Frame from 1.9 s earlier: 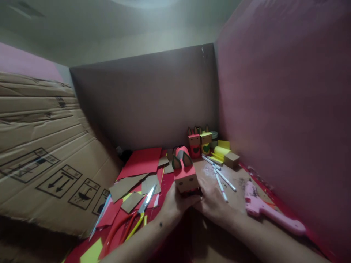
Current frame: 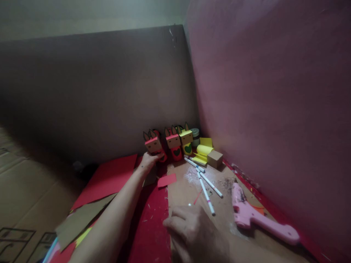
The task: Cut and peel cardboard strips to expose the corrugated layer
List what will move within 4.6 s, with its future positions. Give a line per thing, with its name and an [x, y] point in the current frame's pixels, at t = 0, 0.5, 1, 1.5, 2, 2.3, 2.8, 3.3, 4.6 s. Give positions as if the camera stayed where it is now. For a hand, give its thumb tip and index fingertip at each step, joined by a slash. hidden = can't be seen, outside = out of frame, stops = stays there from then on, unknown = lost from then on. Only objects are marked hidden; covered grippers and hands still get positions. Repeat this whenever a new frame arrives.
red cardboard bunny figure: [155, 148] [157, 149] [162, 150] [162, 149] [164, 152] stops
left hand: [164, 154]/[161, 151] [165, 155]/[162, 151] [166, 151]/[166, 150] [165, 150]/[164, 148] [159, 150]/[159, 150] [161, 159]/[158, 163] [170, 213]/[175, 208] [167, 227]/[174, 213] outside/[175, 202]
right hand: [172, 234]/[171, 239] [173, 235]/[172, 239] [173, 237]/[173, 240] [174, 238]/[174, 240] [174, 236]/[172, 239] [173, 220]/[171, 221] [175, 212]/[171, 213] [178, 208]/[174, 213] [172, 229]/[168, 232]

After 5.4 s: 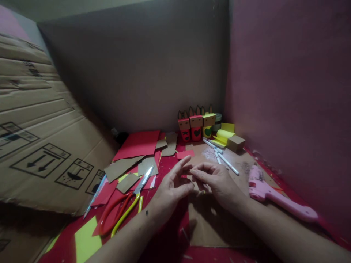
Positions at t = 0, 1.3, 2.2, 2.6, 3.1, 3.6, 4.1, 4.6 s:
left hand: [195, 186]/[190, 158] [191, 179]/[193, 182] [141, 210]/[137, 226] outside outside/[204, 260] [168, 248]/[172, 248] [197, 183]/[198, 175] [201, 200]/[205, 182]
right hand: [192, 170]/[192, 177] [191, 178]/[196, 185] [203, 158]/[202, 160] [217, 138]/[217, 139] [313, 158]/[309, 152] [285, 202]/[275, 189] [278, 193]/[266, 182] [286, 194]/[272, 179]

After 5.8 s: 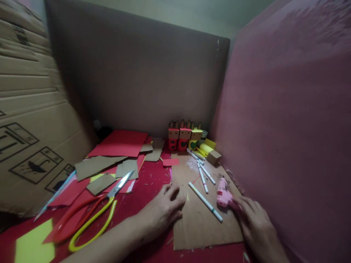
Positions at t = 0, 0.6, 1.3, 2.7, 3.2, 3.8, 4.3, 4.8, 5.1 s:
large cardboard piece with one corrugated side: [97, 166] [97, 166] [97, 166] [125, 167] [170, 183] [167, 184] [168, 185] [167, 182] [166, 188]
small cardboard strip with printed text: [155, 150] [155, 150] [155, 150] [155, 150] [155, 150] [157, 144] [142, 146] [155, 172] [151, 179]
left hand: [181, 211]/[187, 203] [180, 211]/[184, 199] [183, 217]/[180, 200] [113, 177]/[125, 170] [156, 163]/[152, 170] [156, 157]/[154, 156] [128, 149]/[128, 154] [152, 181]/[150, 186] [152, 186]/[156, 190]

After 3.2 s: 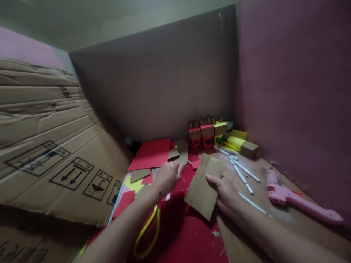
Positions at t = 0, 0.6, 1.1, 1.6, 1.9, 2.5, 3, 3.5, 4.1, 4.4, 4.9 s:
large cardboard piece with one corrugated side: [205, 186] [204, 188] [205, 189] [202, 186] [202, 194] [202, 193] [209, 201] [213, 206] [212, 203] stops
small cardboard strip with printed text: [182, 153] [182, 147] [168, 153] [187, 178] [185, 185] [177, 173] [181, 184] [180, 175] stops
large red paper sheet: [151, 154] [151, 154] [151, 154] [151, 154] [151, 154] [151, 154] [151, 154] [151, 154] [154, 150] [146, 140] [151, 142]
left hand: [185, 168]/[183, 175] [184, 160]/[182, 159] [156, 159]/[158, 163] [186, 188]/[186, 193] [188, 192]/[192, 196] [177, 182]/[178, 180] [179, 185]/[179, 191] [163, 176]/[161, 169] [148, 163]/[149, 161] [132, 149]/[132, 146] [145, 155]/[144, 151]
right hand: [205, 175]/[202, 171] [205, 179]/[199, 172] [204, 178]/[200, 173] [204, 176]/[198, 170] [202, 181]/[192, 177] [202, 183]/[192, 176] [203, 179]/[196, 182] [203, 180]/[197, 185] [202, 181]/[195, 189] [201, 182]/[198, 190] [199, 183]/[195, 191]

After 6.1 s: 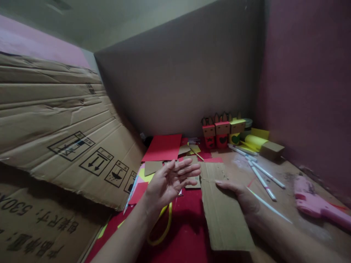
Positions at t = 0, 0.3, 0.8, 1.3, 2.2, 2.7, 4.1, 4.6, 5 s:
large cardboard piece with one corrugated side: [224, 205] [224, 205] [225, 205] [225, 206] [224, 207] [225, 206] [204, 197] [204, 189] [206, 198]
left hand: [176, 161]/[192, 162] [176, 169]/[191, 164] [177, 170]/[190, 164] [178, 172]/[189, 163] [177, 171]/[190, 165] [176, 169]/[187, 166] [183, 173]/[186, 174] [202, 195]/[204, 192] [205, 206]/[208, 202]
right hand: [214, 183]/[207, 186] [214, 183]/[207, 186] [214, 184]/[208, 187] [215, 184]/[209, 186] [214, 183]/[208, 186] [215, 184]/[208, 187] [210, 194]/[202, 193] unknown

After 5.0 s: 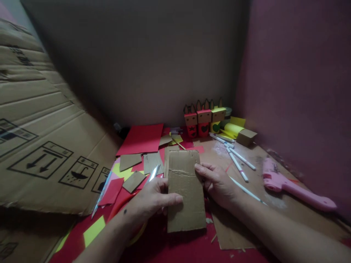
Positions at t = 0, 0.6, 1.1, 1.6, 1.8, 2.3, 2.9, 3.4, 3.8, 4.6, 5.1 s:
large cardboard piece with one corrugated side: [185, 190] [186, 201] [181, 177] [177, 186] [184, 194] [186, 198] [186, 207] [185, 183] [181, 194] [176, 190] [182, 180]
left hand: [184, 198]/[187, 194] [173, 177]/[176, 172] [171, 172]/[173, 166] [165, 175]/[168, 171] [169, 182]/[178, 179] [176, 178]/[180, 175] [181, 187]/[184, 180] [171, 175]/[169, 160] [179, 201]/[182, 196] [175, 187]/[177, 182] [179, 187]/[184, 175]
right hand: [196, 166]/[189, 168] [192, 173]/[193, 179] [189, 186]/[182, 183] [194, 167]/[191, 167] [194, 169]/[186, 171] [188, 180]/[181, 169] [186, 192]/[178, 182] [194, 169]/[189, 166] [202, 164]/[197, 162] [192, 180]/[190, 178] [189, 184]/[183, 173]

